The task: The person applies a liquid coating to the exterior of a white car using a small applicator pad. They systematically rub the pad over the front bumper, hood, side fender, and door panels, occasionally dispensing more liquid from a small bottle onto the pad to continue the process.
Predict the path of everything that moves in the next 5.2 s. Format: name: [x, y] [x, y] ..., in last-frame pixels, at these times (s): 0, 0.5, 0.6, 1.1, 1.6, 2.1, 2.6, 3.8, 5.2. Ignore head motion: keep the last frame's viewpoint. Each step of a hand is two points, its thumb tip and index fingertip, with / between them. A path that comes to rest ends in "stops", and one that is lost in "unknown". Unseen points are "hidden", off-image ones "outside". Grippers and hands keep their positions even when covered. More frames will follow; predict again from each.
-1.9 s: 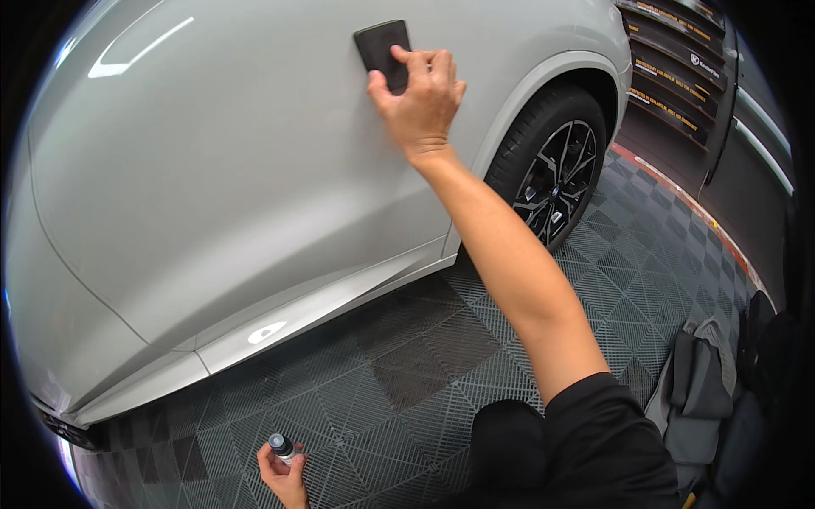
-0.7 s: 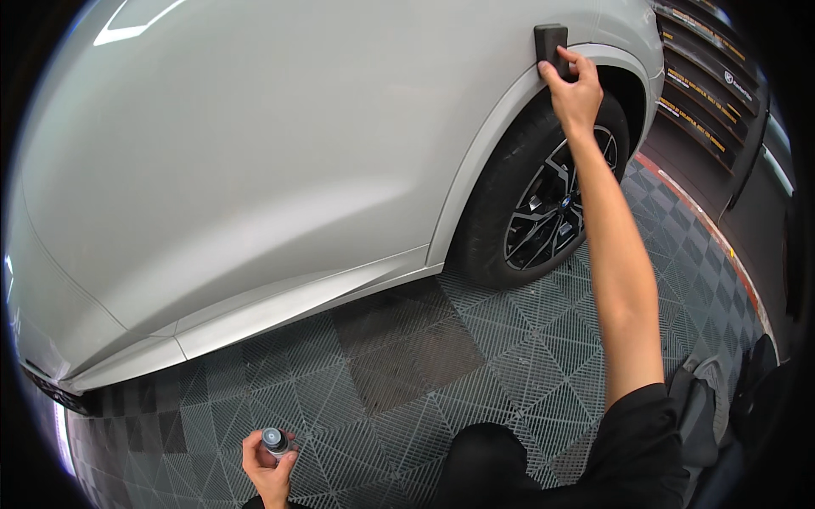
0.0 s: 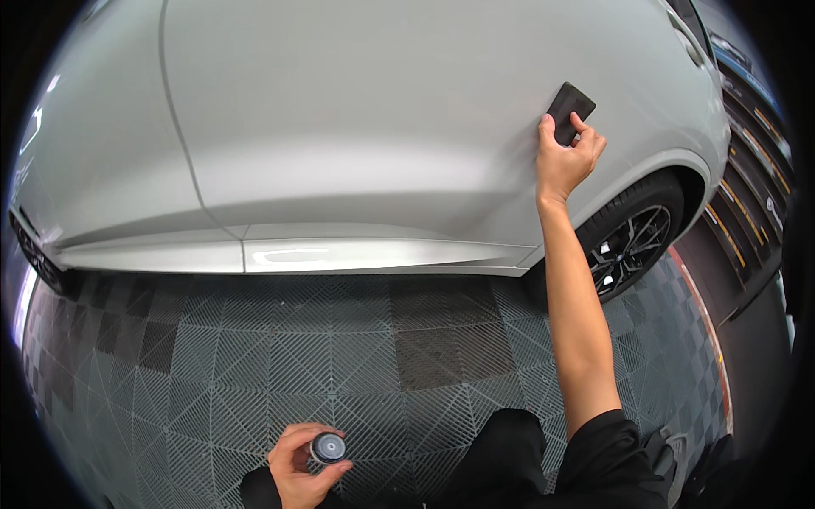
black rectangular applicator pad: [568, 113] [341, 57] [294, 55] [202, 89] [282, 112] [524, 137] [589, 171] [234, 164] [546, 186]
small dark coating bottle with white label: [327, 449] [304, 459] [297, 459] [276, 467] [278, 467] [300, 448] [323, 451] [289, 492] [332, 433]
left hand: [349, 462]/[312, 431] [327, 472]/[292, 441] [320, 473]/[285, 442] [299, 481]/[263, 448] [300, 480]/[270, 452] [315, 459]/[287, 433] [347, 465]/[317, 436] [310, 503]/[274, 475] [342, 444]/[326, 418]
right hand: [546, 120]/[567, 118] [313, 80]/[342, 63] [270, 82]/[294, 61] [189, 115]/[198, 94] [271, 138]/[280, 122] [506, 149]/[525, 141] [572, 180]/[589, 174] [218, 187]/[229, 171] [540, 205]/[554, 195]

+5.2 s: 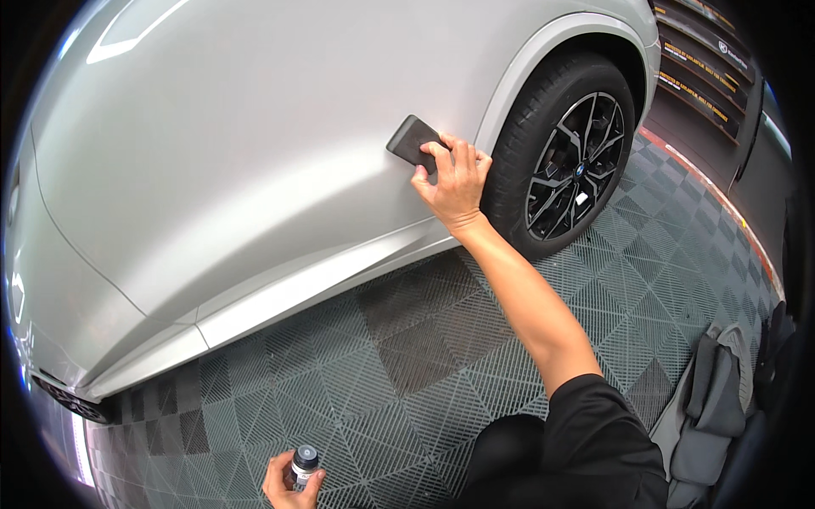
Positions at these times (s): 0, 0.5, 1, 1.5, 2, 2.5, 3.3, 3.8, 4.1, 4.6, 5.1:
black rectangular applicator pad: [418, 144] [533, 18] [559, 32] [465, 158] [387, 183] [232, 265] [189, 301] [323, 225] [430, 178] [465, 183] [332, 242]
small dark coating bottle with white label: [304, 466] [336, 425] [347, 444] [348, 486] outside outside [267, 500] [286, 481] [302, 470] [301, 481] [276, 508]
left hand: [318, 473]/[293, 454] [355, 432]/[324, 412] [366, 451]/[327, 432] [372, 491]/[325, 472] outside/[276, 503] outside/[251, 501] [286, 506]/[253, 488] [305, 486]/[273, 468] [325, 475]/[291, 456] [326, 488]/[289, 467] outside/[259, 496]
right hand: [425, 167]/[429, 149] [537, 38]/[541, 23] [551, 34]/[561, 22] [467, 179]/[474, 151] [367, 202]/[406, 173] [223, 282]/[243, 258] [194, 313]/[190, 296] [315, 244]/[333, 216] [413, 196]/[443, 168] [445, 195]/[479, 181] [315, 256]/[345, 242]

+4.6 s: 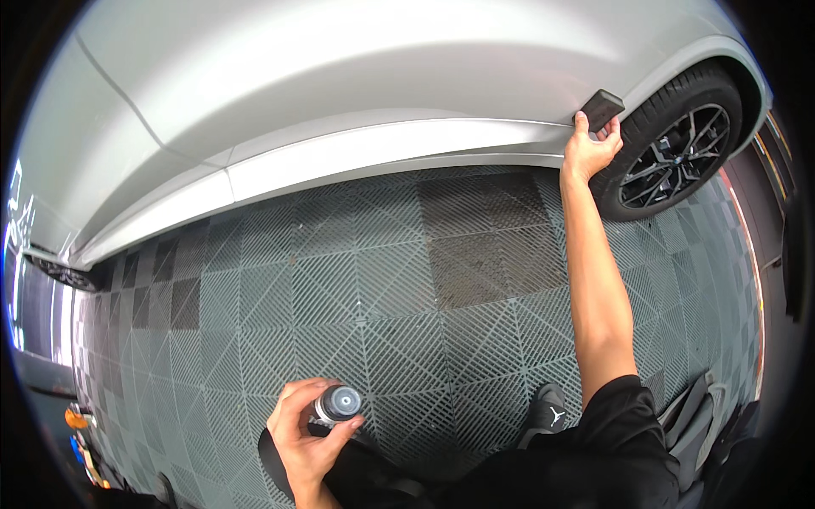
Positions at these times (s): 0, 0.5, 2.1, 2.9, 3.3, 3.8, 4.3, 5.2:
black rectangular applicator pad: [599, 111] [440, 108] [449, 107] [536, 142] [430, 140] [285, 163] [257, 175] [323, 152]
small dark coating bottle with white label: [335, 407] [288, 439] [294, 410] [345, 384] [293, 380] [260, 397] [254, 390] [256, 377]
left hand: [365, 419]/[324, 386] [314, 451]/[269, 420] [321, 420]/[282, 391] [374, 405]/[332, 358] [324, 402]/[278, 355] [284, 416]/[240, 371] [278, 410]/[233, 368] [280, 396]/[237, 357]
right hand: [575, 112]/[611, 116] [411, 118]/[455, 113] [432, 125]/[472, 110] [521, 151]/[553, 136] [412, 155]/[443, 131] [272, 181]/[295, 153] [256, 191]/[269, 162] [314, 170]/[337, 143]

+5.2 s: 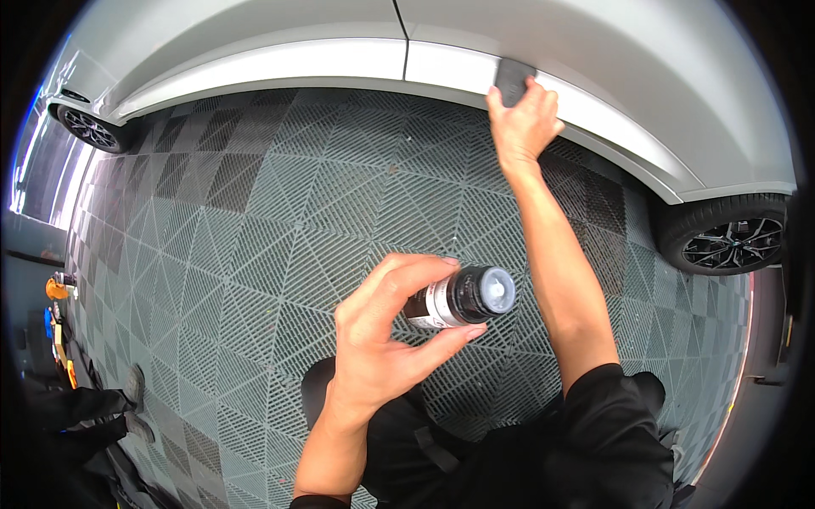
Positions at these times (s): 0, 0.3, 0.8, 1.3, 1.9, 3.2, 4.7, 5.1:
black rectangular applicator pad: [513, 81] [427, 62] [504, 83] [673, 177] [657, 187] [577, 220] [505, 107] [409, 90]
small dark coating bottle with white label: [458, 298] [444, 293] [449, 276] [528, 319] [552, 263] [558, 209] [355, 334] [354, 311]
left hand: [474, 328]/[448, 265] [465, 317]/[437, 259] [468, 305]/[440, 245] [543, 339]/[516, 274] [556, 289]/[549, 236] [553, 228]/[559, 192] [401, 358]/[342, 298] [386, 336]/[332, 278]
right hand: [495, 92]/[531, 81] [409, 76]/[444, 58] [496, 99]/[526, 82] [660, 173]/[680, 181] [658, 191]/[663, 188] [594, 235]/[575, 211] [484, 99]/[518, 110] [388, 88]/[426, 93]

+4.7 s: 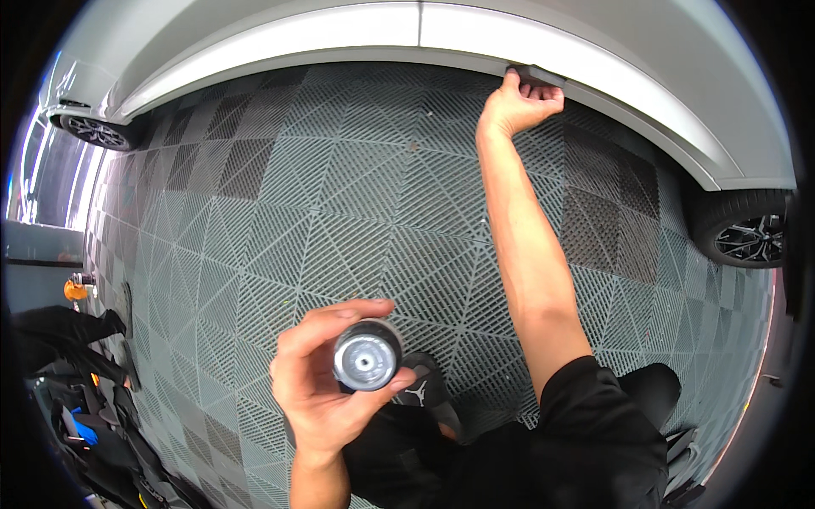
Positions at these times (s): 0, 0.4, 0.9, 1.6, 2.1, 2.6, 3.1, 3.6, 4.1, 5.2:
black rectangular applicator pad: [535, 78] [427, 60] [456, 70] [648, 140] [699, 183] [669, 157] [527, 87] [413, 65] [517, 76] [714, 164]
small dark coating bottle with white label: [368, 354] [367, 323] [390, 295] [470, 271] [549, 264] [534, 306] [402, 326] [384, 326] [421, 308] [529, 336]
left hand: [423, 378]/[350, 314] [405, 351]/[341, 285] [426, 324]/[379, 263] [494, 294]/[454, 238] [559, 287]/[542, 235] [548, 330]/[528, 277] [433, 350]/[393, 300] [413, 350]/[365, 295] [453, 335]/[415, 283] [546, 361]/[522, 304]
right hand: [512, 69]/[549, 81] [403, 60]/[446, 63] [433, 71]/[472, 77] [635, 134]/[657, 148] [690, 174]/[702, 192] [656, 149]/[676, 165] [503, 86]/[539, 94] [392, 68]/[433, 68] [499, 70]/[535, 79] [703, 156]/[717, 173]

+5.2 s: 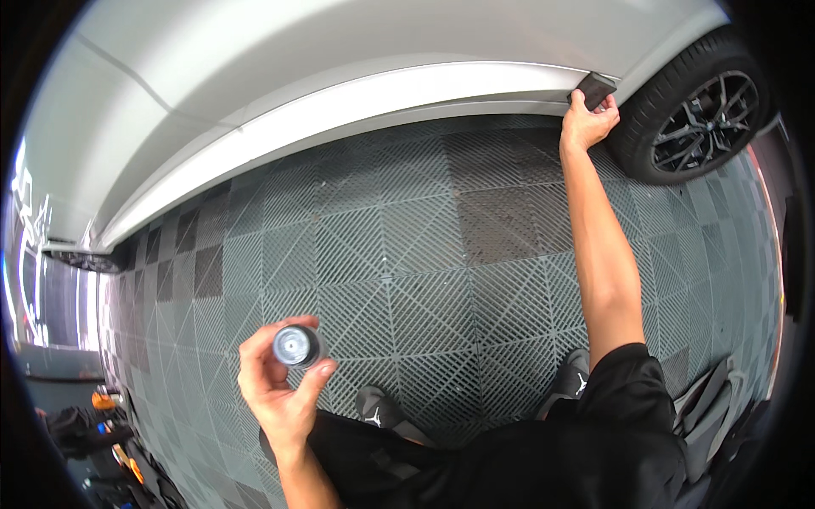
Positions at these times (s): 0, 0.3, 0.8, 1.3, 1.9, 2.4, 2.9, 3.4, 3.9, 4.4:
black rectangular applicator pad: [593, 90] [455, 84] [262, 135] [393, 95] [605, 98] hidden hidden [656, 57] [602, 115] [319, 114]
small dark coating bottle with white label: [298, 346] [298, 350] [267, 367] [261, 344] [342, 342] [429, 253] [459, 234] [457, 297] [458, 363] [380, 361]
left hand: [336, 364]/[279, 325] [326, 367]/[281, 331] [295, 382]/[244, 344] [293, 360]/[248, 326] [375, 352]/[315, 321] [452, 274]/[417, 240] [498, 253]/[442, 214] [494, 309]/[438, 280] [492, 373]/[435, 351] [420, 371]/[357, 340]
right hand: [575, 91]/[604, 97] [439, 97]/[475, 81] [263, 152]/[275, 123] [390, 115]/[413, 82] [604, 111]/[622, 93] unknown

